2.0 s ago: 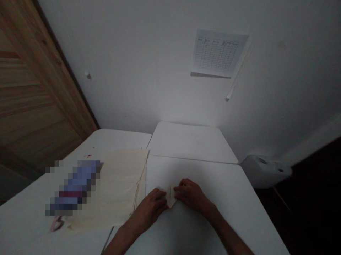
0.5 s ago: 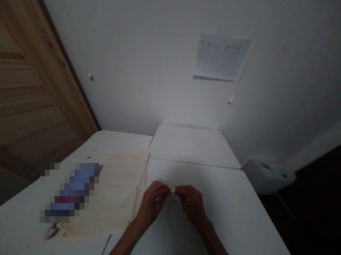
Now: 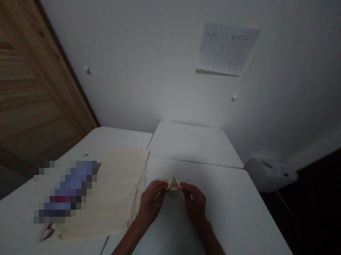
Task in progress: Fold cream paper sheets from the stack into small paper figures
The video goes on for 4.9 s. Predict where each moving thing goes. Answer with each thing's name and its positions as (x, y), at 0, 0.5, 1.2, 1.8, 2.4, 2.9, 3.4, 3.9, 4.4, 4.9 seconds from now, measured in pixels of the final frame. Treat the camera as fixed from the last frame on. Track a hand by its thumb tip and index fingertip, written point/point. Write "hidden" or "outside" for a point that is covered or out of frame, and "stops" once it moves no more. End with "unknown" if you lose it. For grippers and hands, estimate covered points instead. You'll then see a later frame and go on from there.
left hand: (166, 190)/(170, 189) (167, 190)/(166, 189) (168, 190)/(166, 179) (163, 187)/(165, 180) (163, 191)/(169, 181) (163, 191)/(172, 178) (163, 192)/(173, 187) (161, 195)/(172, 188) (159, 197)/(170, 190) (161, 193)/(167, 188)

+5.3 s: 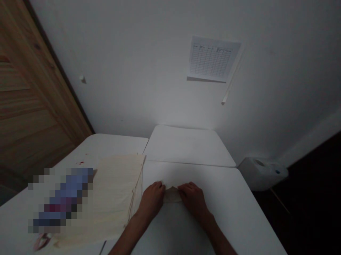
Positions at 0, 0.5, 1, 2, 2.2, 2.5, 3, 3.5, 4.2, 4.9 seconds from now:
folded cream paper figure: (172, 195) (171, 195) (172, 196) (174, 196) (174, 197) (174, 198) (175, 198) (175, 200) stops
left hand: (159, 192)/(164, 194) (160, 191)/(161, 192) (161, 191)/(163, 192) (167, 204)/(175, 198) (169, 199)/(173, 199) (167, 198)/(171, 193) (174, 198)/(175, 200) (174, 198)/(175, 203) (174, 199)/(173, 207) (173, 200)/(171, 210)
right hand: (181, 190)/(177, 190) (181, 189)/(176, 189) (181, 190)/(177, 192) (182, 204)/(177, 196) (181, 197)/(178, 196) (182, 196)/(179, 192) (179, 197)/(180, 193) (180, 195)/(179, 199) (179, 199)/(177, 201) (178, 200)/(177, 203)

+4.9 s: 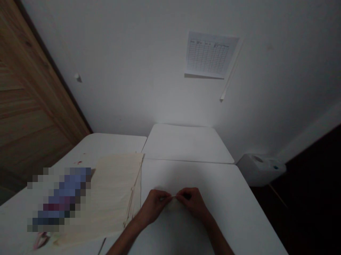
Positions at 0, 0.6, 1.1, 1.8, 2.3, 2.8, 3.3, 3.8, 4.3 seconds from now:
folded cream paper figure: (173, 199) (172, 200) (172, 201) (172, 203) (170, 194) (172, 194) (172, 194) (175, 194) (178, 193)
left hand: (172, 197)/(170, 207) (169, 197)/(171, 202) (170, 197)/(171, 203) (168, 195)/(168, 202) (164, 188)/(166, 192) (168, 197)/(172, 198) (167, 197)/(173, 193) (171, 194)/(171, 195) (170, 196)/(180, 189)
right hand: (177, 197)/(176, 200) (178, 197)/(176, 199) (178, 198)/(176, 201) (177, 199)/(175, 202) (174, 189)/(175, 190) (177, 192)/(175, 194) (178, 194)/(171, 190) (185, 194)/(179, 189) (186, 194)/(182, 189)

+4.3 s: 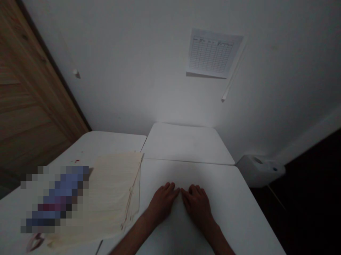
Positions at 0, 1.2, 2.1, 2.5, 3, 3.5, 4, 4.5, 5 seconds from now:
folded cream paper figure: (177, 194) (175, 194) (167, 197) (166, 197) (168, 196) (169, 196) (172, 195) stops
left hand: (169, 197)/(180, 190) (170, 195)/(173, 193) (158, 199)/(160, 195) (149, 212)/(154, 205) (156, 207)/(164, 198) (162, 204)/(170, 196) (164, 200)/(169, 197) (169, 198)/(168, 200) (169, 199)/(169, 200)
right hand: (185, 195)/(181, 190) (180, 192)/(178, 194) (175, 191)/(173, 195) (175, 191)/(174, 195) (174, 193)/(173, 196) (176, 199)/(171, 198) (177, 208)/(173, 206) (181, 205)/(173, 199) (184, 194)/(182, 192)

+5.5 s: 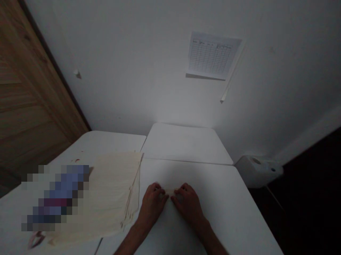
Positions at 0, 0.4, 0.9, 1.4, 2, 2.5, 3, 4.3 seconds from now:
left hand: (166, 194)/(166, 195) (159, 189)/(161, 193) (154, 211)/(170, 199) (156, 211)/(166, 198) (155, 211)/(167, 196) (158, 210)/(163, 196) (163, 202)/(164, 193) (168, 196)/(171, 195)
right hand: (174, 197)/(174, 194) (174, 198)/(175, 194) (176, 196)/(175, 194) (182, 193)/(180, 194) (178, 197)/(170, 191) (190, 200)/(181, 190) (196, 195)/(191, 188) (174, 185)/(173, 183)

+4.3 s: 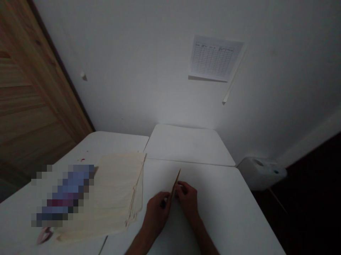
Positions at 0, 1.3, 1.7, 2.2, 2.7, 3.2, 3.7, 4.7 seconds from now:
folded cream paper figure: (174, 188) (171, 194) (171, 198) (170, 199) (169, 199) (169, 198) (169, 199) (171, 196)
left hand: (170, 196)/(173, 196) (167, 186)/(168, 184) (170, 191)/(172, 189) (169, 190)/(171, 191) (169, 191)/(171, 189) (168, 191)/(171, 189) (167, 192)/(170, 186) (171, 194)/(169, 192)
right hand: (176, 185)/(175, 184) (176, 187)/(174, 186) (175, 189)/(173, 188) stops

